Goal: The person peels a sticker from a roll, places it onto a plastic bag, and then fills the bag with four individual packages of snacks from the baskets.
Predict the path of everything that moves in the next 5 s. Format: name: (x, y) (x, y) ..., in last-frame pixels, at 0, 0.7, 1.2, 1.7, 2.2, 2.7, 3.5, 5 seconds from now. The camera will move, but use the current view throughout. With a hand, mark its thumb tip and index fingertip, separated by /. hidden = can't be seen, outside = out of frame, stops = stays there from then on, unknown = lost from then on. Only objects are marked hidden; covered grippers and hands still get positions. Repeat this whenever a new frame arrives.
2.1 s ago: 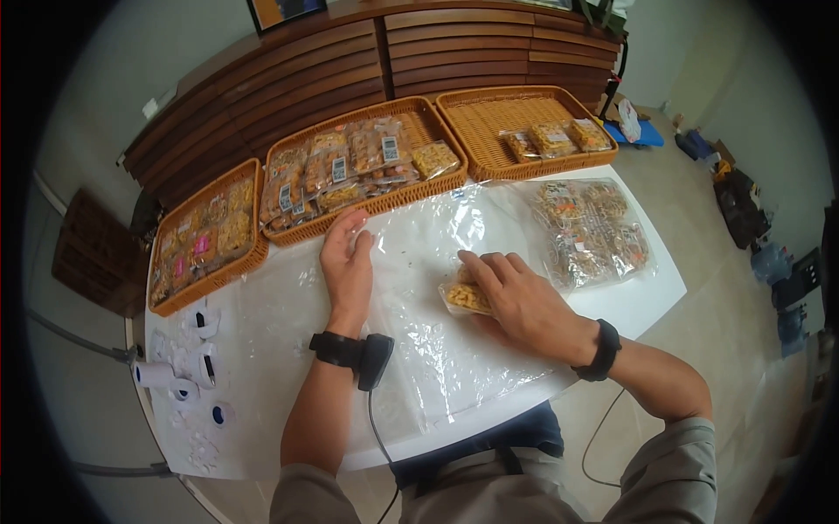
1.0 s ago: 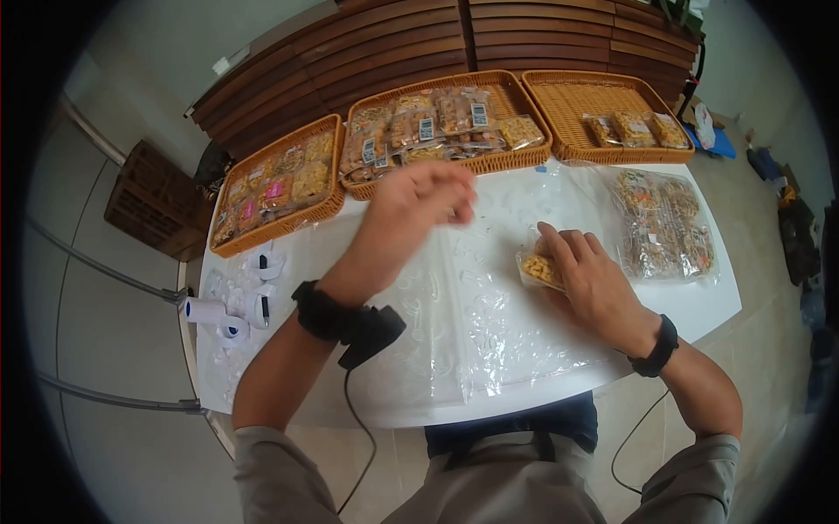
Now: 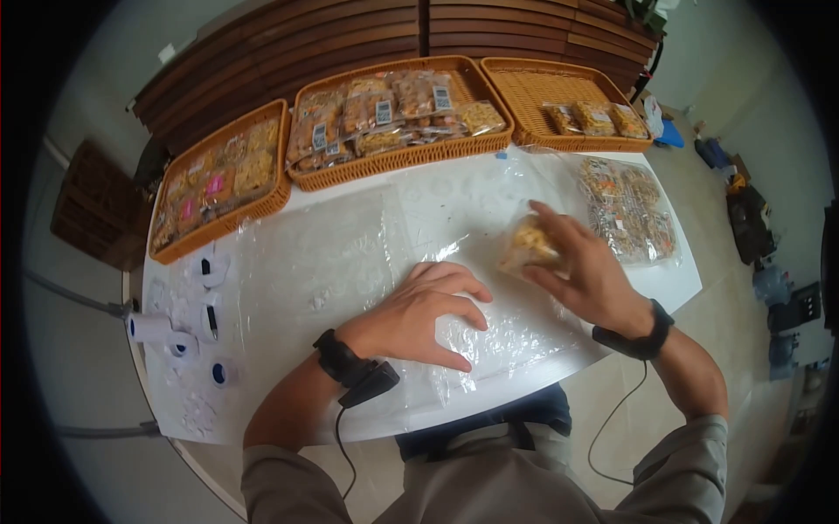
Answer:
stack of wrapped yellow snack packets: (535, 248) (580, 324) (588, 336) (570, 379) (554, 388) (543, 399) (547, 390) (508, 267)
clear plastic bag: (488, 255) (488, 255) (494, 266) (503, 258) (499, 259) (498, 258) (499, 257) (500, 229)
left hand: (462, 358)/(475, 331) (457, 384)/(474, 346) (466, 381)/(475, 362) (479, 340)/(482, 338) (473, 364)/(479, 347) (479, 353)/(479, 346) (474, 353)/(478, 336) (477, 327)/(481, 320)
right hand: (534, 272)/(539, 205) (596, 320)/(576, 300) (605, 335)/(581, 315) (587, 397)/(559, 332) (565, 408)/(541, 344) (551, 418)/(524, 345) (555, 409)/(533, 349) (522, 265)/(502, 248)

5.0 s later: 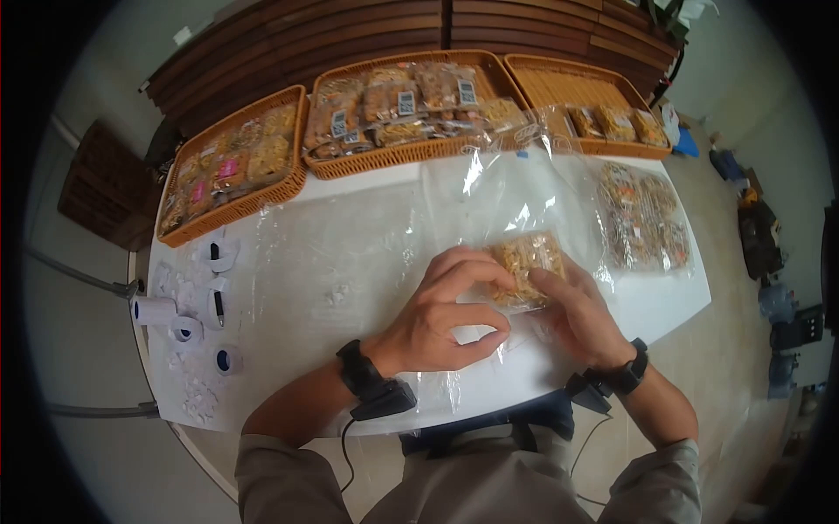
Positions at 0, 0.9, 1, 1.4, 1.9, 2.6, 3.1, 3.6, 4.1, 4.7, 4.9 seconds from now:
stack of wrapped yellow snack packets: (527, 269) (495, 271) (482, 264) (493, 244) (505, 213) (457, 230) (454, 216) (453, 214) (433, 204) (426, 206) (423, 206)
clear plastic bag: (518, 229) (507, 244) (507, 238) (511, 235) (496, 219) (491, 244) (493, 247) (495, 250) (483, 240) stops
left hand: (493, 328)/(498, 322) (489, 303)/(463, 224) (487, 299)/(462, 224) (495, 320)/(496, 254) (464, 282)/(454, 212) (470, 266)/(471, 230) (449, 243)/(472, 227) (458, 245)/(484, 234) (447, 236)/(481, 233) stops
right hand: (542, 268)/(522, 249) (503, 294)/(492, 260) (491, 286)/(483, 251) (506, 252)/(487, 238) (525, 220)/(503, 206) (476, 243)/(481, 205) (488, 258)/(491, 212) (493, 237)/(488, 216) (470, 222)/(473, 206) (455, 228)/(467, 214) (448, 228)/(461, 218)

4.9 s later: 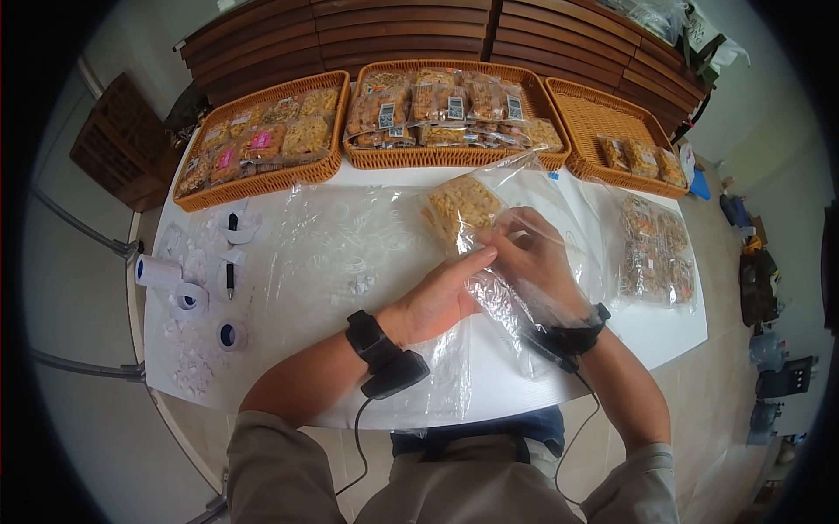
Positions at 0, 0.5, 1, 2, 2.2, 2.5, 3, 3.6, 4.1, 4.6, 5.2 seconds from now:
stack of wrapped yellow snack packets: (464, 210) (460, 207) (456, 206) (462, 200) (466, 199) (456, 205) (440, 203) (434, 208) (442, 216) (456, 226) (467, 225)
clear plastic bag: (516, 249) (514, 245) (514, 246) (515, 245) (516, 244) (511, 248) (499, 249) (498, 250) (500, 257) (512, 268) (531, 276)
left hand: (489, 245)/(515, 244) (490, 262)/(511, 254) (494, 284)/(510, 257) (493, 282)/(512, 255) (491, 278)/(510, 250) (492, 278)/(510, 247) (490, 287)/(508, 257) (484, 294)/(504, 257) (490, 315)/(517, 280) (484, 396)/(501, 404) (487, 248)/(463, 179)
right hand: (487, 235)/(496, 227) (488, 229)/(500, 235) (486, 223)/(497, 235) (456, 237)/(492, 190) (472, 231)/(498, 189) (468, 235)/(485, 195) (468, 220)/(463, 199) (470, 220)/(463, 202) (480, 234)/(476, 214) (535, 291)/(541, 246) (631, 401)/(624, 369)

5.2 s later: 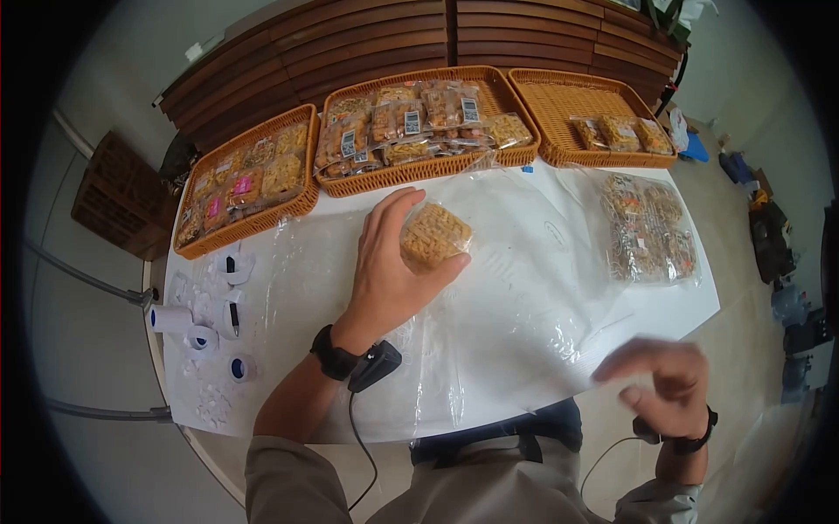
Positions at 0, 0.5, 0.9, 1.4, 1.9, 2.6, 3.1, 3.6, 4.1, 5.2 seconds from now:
stack of wrapped yellow snack packets: (434, 237) (439, 244) (445, 250) (449, 247) (448, 248) (440, 256) (442, 257) (441, 257) (443, 255) (447, 268)
clear plastic bag: (505, 278) (503, 287) (498, 310) (496, 314) (484, 317) (487, 324) (491, 322) (492, 322) (487, 322) (498, 332)
left hand: (455, 258)/(419, 194) (446, 281)/(424, 198) (444, 282)/(435, 197) (434, 259)/(419, 187) (404, 236)/(394, 181) (426, 249)/(434, 210) (425, 254)/(436, 216) (424, 257)/(436, 212) (422, 253)/(433, 211) (419, 248)/(432, 222)
right hand: (616, 399)/(605, 366) (590, 331)/(603, 290) (588, 355)/(591, 338) (599, 337)/(603, 323) (492, 268)/(491, 238) (505, 255)/(494, 202) (518, 289)/(502, 228) (528, 360)/(518, 299) (507, 412)/(484, 382) (556, 210)/(557, 220)

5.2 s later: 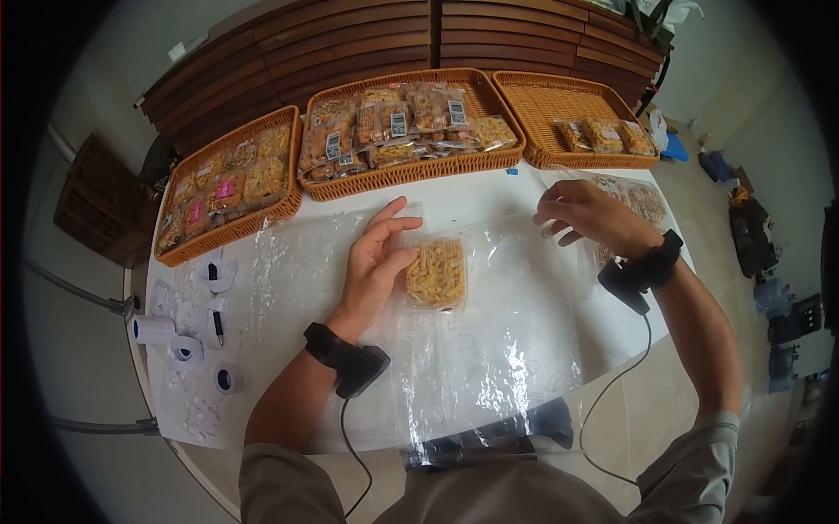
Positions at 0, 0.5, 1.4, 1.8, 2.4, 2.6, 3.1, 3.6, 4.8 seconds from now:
stack of wrapped yellow snack packets with white label: (570, 136) (570, 136) (577, 134) (572, 127) (548, 121) (547, 120) (555, 117) (577, 88) (559, 311)
right hand: (544, 212)/(545, 222) (552, 212)/(550, 211) (586, 128)/(604, 127) (570, 127)/(590, 132) (548, 129)/(561, 90) (549, 130)/(554, 92) (543, 129)/(556, 107) (563, 94)/(577, 86) (574, 294)/(549, 295)

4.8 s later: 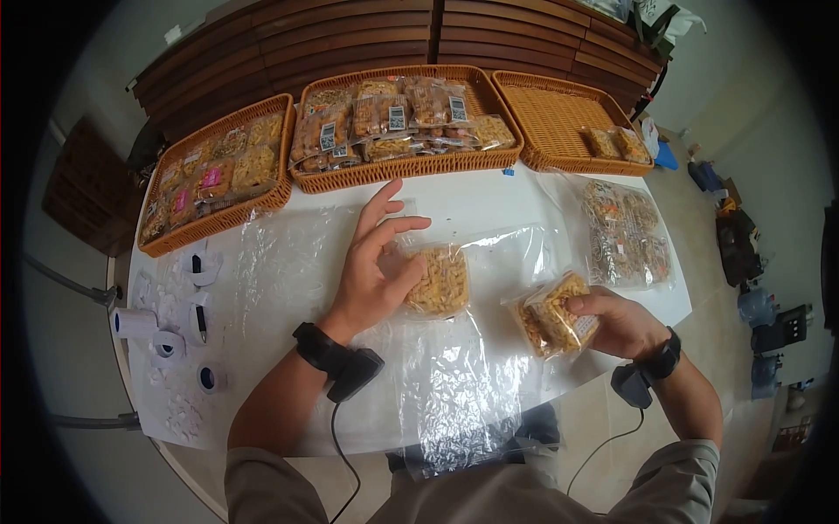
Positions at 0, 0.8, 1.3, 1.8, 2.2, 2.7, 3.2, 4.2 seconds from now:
stack of wrapped yellow snack packets: (437, 278) (425, 256) (427, 255) (428, 255) (429, 256) (431, 255) (434, 253) hidden
clear plastic bag: (480, 337) (493, 303) (491, 309) (498, 303) (498, 305) (499, 295) stops
stack of wrapped yellow snack packets with white label: (556, 316) (627, 311) (562, 437) (537, 401) (534, 385) (536, 325) (522, 291) (506, 262)
left hand: (418, 264)/(426, 229) (398, 238)/(399, 211) (399, 234)/(400, 212) (400, 235)/(402, 214) (401, 235)/(403, 214) (405, 240)/(404, 217) (406, 241)/(406, 217) unknown
right hand: (571, 300)/(543, 298) (659, 311)/(606, 276) (571, 447)/(548, 405) (548, 422)/(537, 354) (536, 387)/(533, 339) (539, 328)/(550, 284) (527, 293)/(522, 270) (511, 309)/(539, 239)

